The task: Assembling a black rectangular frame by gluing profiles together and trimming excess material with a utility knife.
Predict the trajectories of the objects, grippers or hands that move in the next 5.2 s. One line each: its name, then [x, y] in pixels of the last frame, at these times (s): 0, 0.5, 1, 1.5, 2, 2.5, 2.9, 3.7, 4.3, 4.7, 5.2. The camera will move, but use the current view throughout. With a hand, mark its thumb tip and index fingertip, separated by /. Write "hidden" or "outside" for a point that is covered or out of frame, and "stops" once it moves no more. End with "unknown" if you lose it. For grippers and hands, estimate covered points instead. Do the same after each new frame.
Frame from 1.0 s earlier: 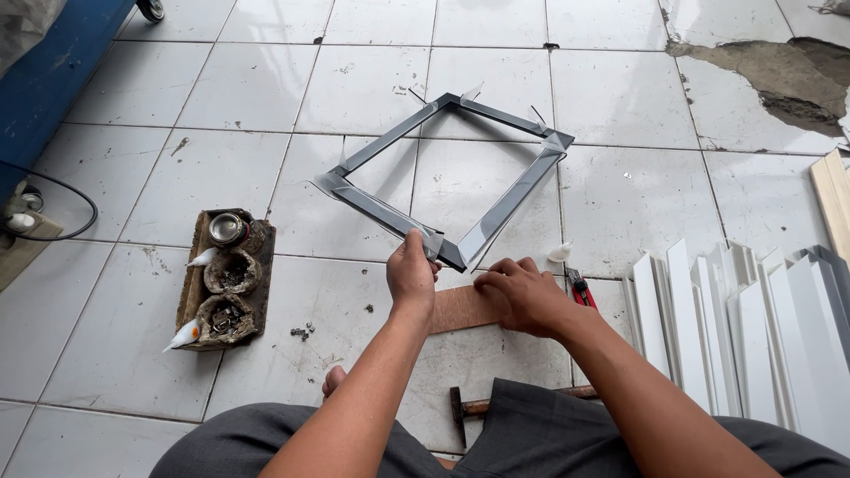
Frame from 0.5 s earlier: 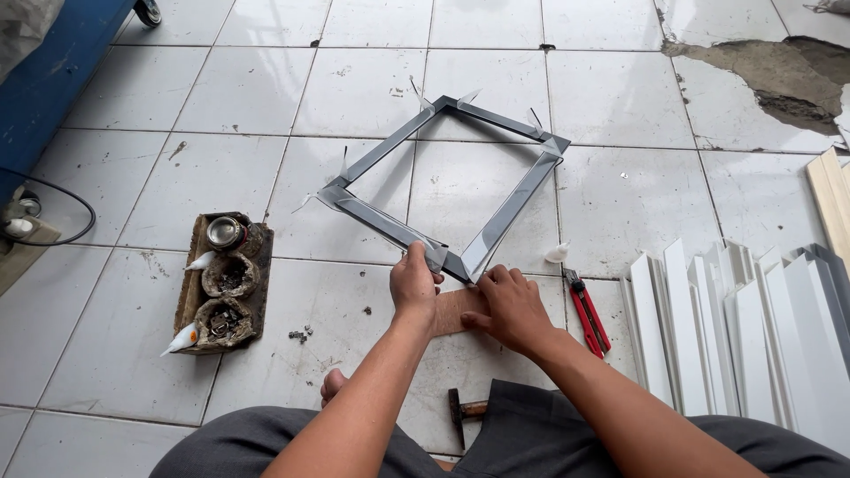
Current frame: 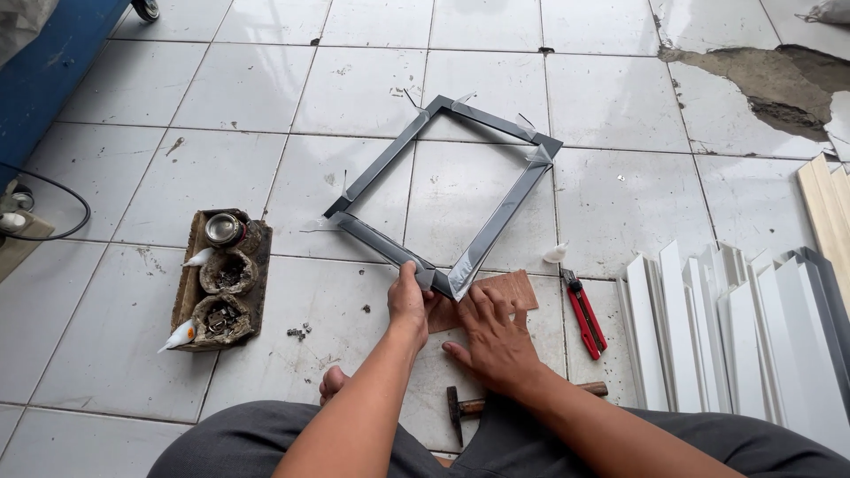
black rectangular frame: [445, 190] [447, 191] [450, 192] [457, 198] [487, 223] [501, 222] [427, 245] [526, 155] [511, 194] [547, 149] [549, 152]
left hand: [412, 260]/[426, 275] [415, 262]/[429, 277] [425, 262]/[438, 278] [508, 299]/[483, 297] [434, 285]/[431, 292] [435, 281]/[465, 266] [304, 243]/[334, 249] [468, 258]/[483, 252] [392, 215]/[415, 228] [543, 284]/[531, 292] [473, 249]/[485, 250]
right hand: [446, 342]/[460, 303] [460, 340]/[473, 297] [518, 268]/[491, 284] [490, 256]/[481, 271] [530, 241]/[516, 251] [504, 280]/[478, 273] [609, 284]/[550, 265] [552, 263]/[541, 244] [596, 237]/[563, 248] [611, 220]/[588, 227] [576, 235]/[561, 224]

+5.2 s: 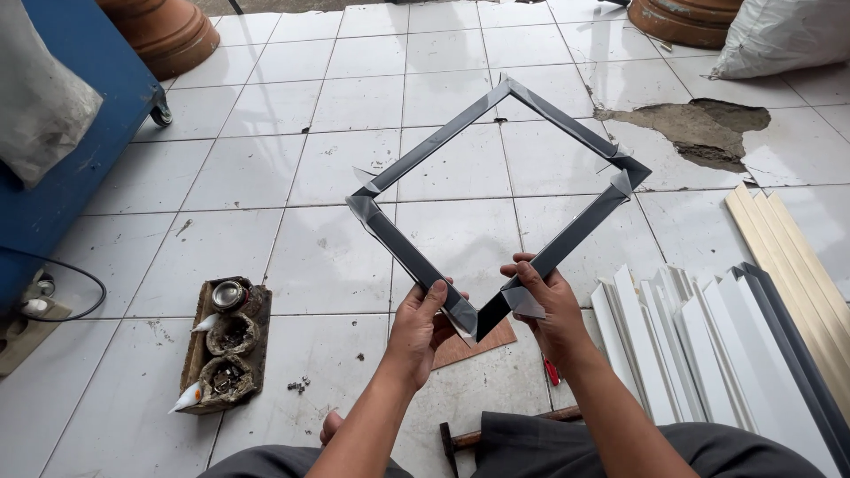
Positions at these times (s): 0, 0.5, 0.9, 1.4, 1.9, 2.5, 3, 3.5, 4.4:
black rectangular frame: [494, 199] [454, 207] [454, 195] [454, 207] [459, 205] [435, 202] [495, 138] [445, 216] [436, 251]
left hand: [439, 283]/[452, 285] [428, 282]/[439, 281] [445, 286]/[453, 279] [388, 267]/[398, 264] [398, 268]/[400, 270] [395, 258]/[395, 242] [463, 300]/[455, 271] [394, 274]/[404, 275] [402, 306]/[399, 318]
right hand: [524, 264]/[515, 258] [460, 356]/[459, 316] [473, 304]/[460, 286] [530, 277]/[508, 269] [558, 266]/[534, 257] [543, 261]/[513, 258] [450, 272]/[452, 265] [495, 260]/[472, 267] [481, 310]/[482, 312]

